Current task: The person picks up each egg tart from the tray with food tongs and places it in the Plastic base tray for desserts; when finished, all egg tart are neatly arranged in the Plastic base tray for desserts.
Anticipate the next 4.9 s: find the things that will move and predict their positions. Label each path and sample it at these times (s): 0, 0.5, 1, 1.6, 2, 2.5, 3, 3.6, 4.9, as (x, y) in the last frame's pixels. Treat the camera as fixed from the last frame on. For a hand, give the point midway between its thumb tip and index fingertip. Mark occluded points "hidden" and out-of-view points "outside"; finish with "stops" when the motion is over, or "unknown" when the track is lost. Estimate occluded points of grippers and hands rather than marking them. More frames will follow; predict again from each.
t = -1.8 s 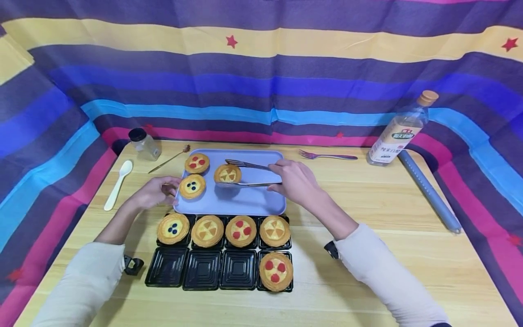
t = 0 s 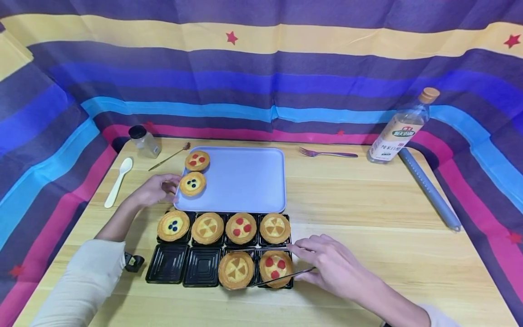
metal food tongs: (278, 263) (279, 263) (280, 265) (265, 239) (244, 205) (232, 186) (222, 182) (219, 182) (238, 194)
egg tart with blueberries: (193, 184) (193, 184) (193, 184) (193, 184) (193, 184) (193, 184) (193, 184) (193, 184) (204, 195)
right hand: (291, 267) (291, 268) (292, 270) (277, 242) (258, 208) (242, 189) (232, 185) (229, 186) (252, 196)

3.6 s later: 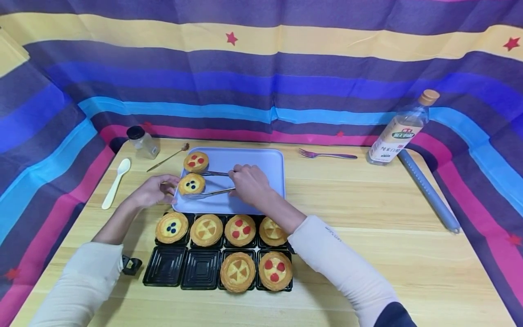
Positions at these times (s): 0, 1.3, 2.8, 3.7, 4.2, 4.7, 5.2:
metal food tongs: (218, 183) (237, 195) (239, 264) (240, 265) (240, 256) (236, 207) (232, 172)
egg tart with blueberries: (192, 185) (203, 196) (196, 272) stops
right hand: (228, 187) (252, 198) (253, 264) (254, 266) (255, 257) (251, 211) (242, 177)

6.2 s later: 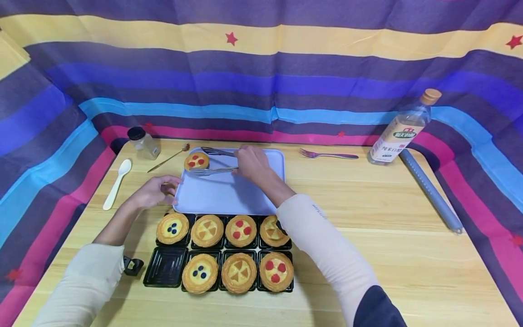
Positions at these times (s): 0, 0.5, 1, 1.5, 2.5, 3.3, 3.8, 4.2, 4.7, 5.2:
metal food tongs: (220, 162) (218, 162) (222, 163) (232, 165) (225, 207) (198, 250) (195, 256) (195, 257) (197, 254) (232, 245)
egg tart with strawberries: (197, 163) (197, 163) (199, 163) (205, 165) (186, 209) (156, 262) (160, 266) stops
right hand: (232, 167) (230, 168) (235, 169) (245, 171) (240, 210) (212, 252) (210, 257) (209, 260) (213, 259) (250, 248)

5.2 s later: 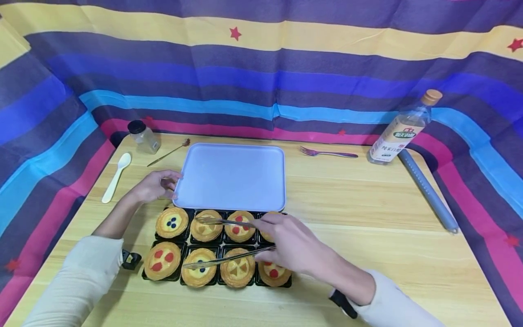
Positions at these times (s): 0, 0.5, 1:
metal food tongs: (233, 240) (321, 214) (352, 216)
right hand: (251, 243) (330, 227) (364, 227)

